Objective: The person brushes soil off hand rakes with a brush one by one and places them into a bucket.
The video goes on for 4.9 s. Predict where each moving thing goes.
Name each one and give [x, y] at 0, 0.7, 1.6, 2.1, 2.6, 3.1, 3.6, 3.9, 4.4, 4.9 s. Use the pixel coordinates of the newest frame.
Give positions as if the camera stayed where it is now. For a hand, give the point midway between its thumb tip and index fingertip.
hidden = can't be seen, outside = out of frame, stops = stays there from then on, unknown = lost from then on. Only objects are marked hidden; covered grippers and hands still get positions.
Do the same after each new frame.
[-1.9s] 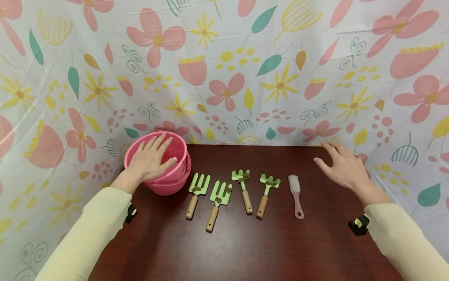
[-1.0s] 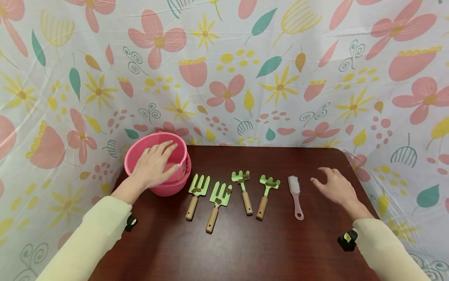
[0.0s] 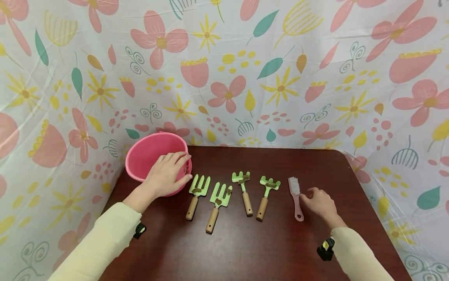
left hand: [197, 166] [206, 175] [208, 186] [206, 191] [207, 195] [206, 197] [205, 199] [204, 201] stops
right hand: [313, 194] [309, 202] [308, 203] [306, 205] [305, 207] [304, 204] [305, 202] [302, 199] [303, 200] [302, 203]

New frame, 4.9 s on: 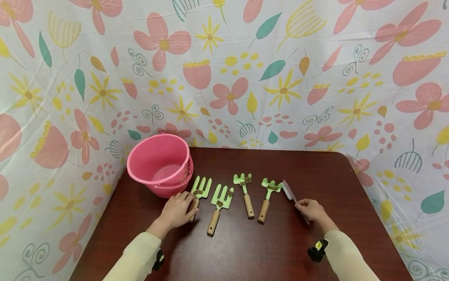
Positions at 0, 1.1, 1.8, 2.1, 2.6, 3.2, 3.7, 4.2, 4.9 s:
pink brush with white bristles: [293, 197] [303, 190] [304, 189] [302, 189] [300, 188] [297, 187] stops
right hand: [304, 206] [315, 199] [316, 198] [315, 197] [313, 196] [310, 195] stops

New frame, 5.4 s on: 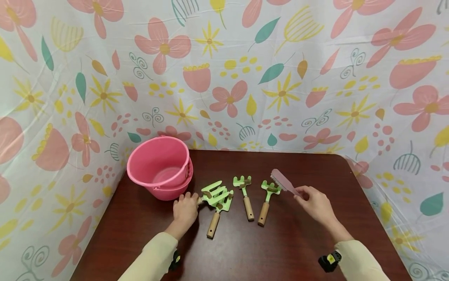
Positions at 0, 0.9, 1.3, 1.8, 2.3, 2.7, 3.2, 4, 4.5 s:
pink brush with white bristles: [289, 186] [279, 180] [272, 177] [262, 182] [254, 186] [248, 193] [251, 195] [260, 196] [253, 195]
green hand fork with wooden handle: [206, 197] [220, 193] [227, 193] [230, 194] [234, 196] stops
left hand: [204, 203] [216, 197] [223, 197] [227, 198] [230, 198] stops
right hand: [303, 194] [293, 190] [286, 185] [277, 189] [271, 194] [265, 198] [267, 201] [275, 202] [270, 201]

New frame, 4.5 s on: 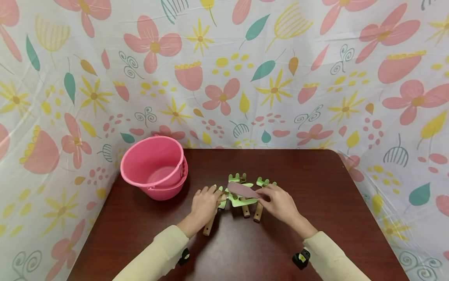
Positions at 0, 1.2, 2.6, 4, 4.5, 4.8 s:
pink brush with white bristles: [248, 192] [254, 192] [252, 191] [250, 200] [248, 204] [250, 204]
green hand fork with wooden handle: [231, 196] [227, 196] [226, 196] [215, 204] [209, 209] [206, 210]
left hand: [227, 198] [223, 197] [223, 198] [209, 206] [205, 211] [202, 213]
right hand: [264, 197] [270, 197] [268, 196] [267, 205] stops

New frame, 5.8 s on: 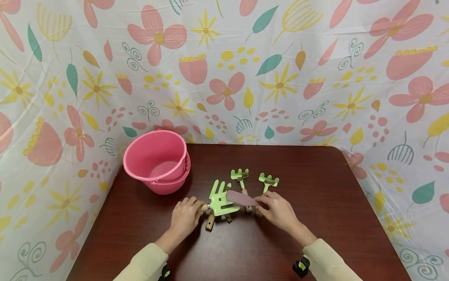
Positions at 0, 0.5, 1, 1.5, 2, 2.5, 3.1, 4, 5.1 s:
pink brush with white bristles: [246, 200] [237, 204] [248, 199] [256, 196] [264, 191] [265, 186] [265, 183] [260, 181] [240, 190]
green hand fork with wooden handle: [214, 205] [223, 203] [221, 201] [219, 200] [218, 198] [221, 196] [221, 191] [224, 188] [230, 193]
left hand: [210, 208] [219, 205] [217, 203] [215, 203] [214, 203] [219, 203] [223, 202] [229, 200] [237, 203]
right hand: [263, 204] [254, 207] [265, 203] [274, 200] [281, 196] [281, 193] [281, 190] [275, 187] [255, 196]

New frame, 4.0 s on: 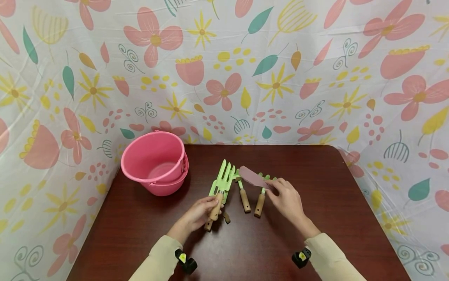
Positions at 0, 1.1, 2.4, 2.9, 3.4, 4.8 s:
pink brush with white bristles: [258, 180] [238, 190] [250, 183] [259, 178] [245, 187] [255, 181]
green hand fork with wooden handle: [222, 188] [228, 193] [230, 197] [229, 196] [230, 197] [232, 200]
left hand: [228, 200] [235, 203] [236, 209] [234, 209] [235, 208] [236, 212]
right hand: [273, 187] [254, 195] [266, 189] [274, 185] [261, 193] [271, 187]

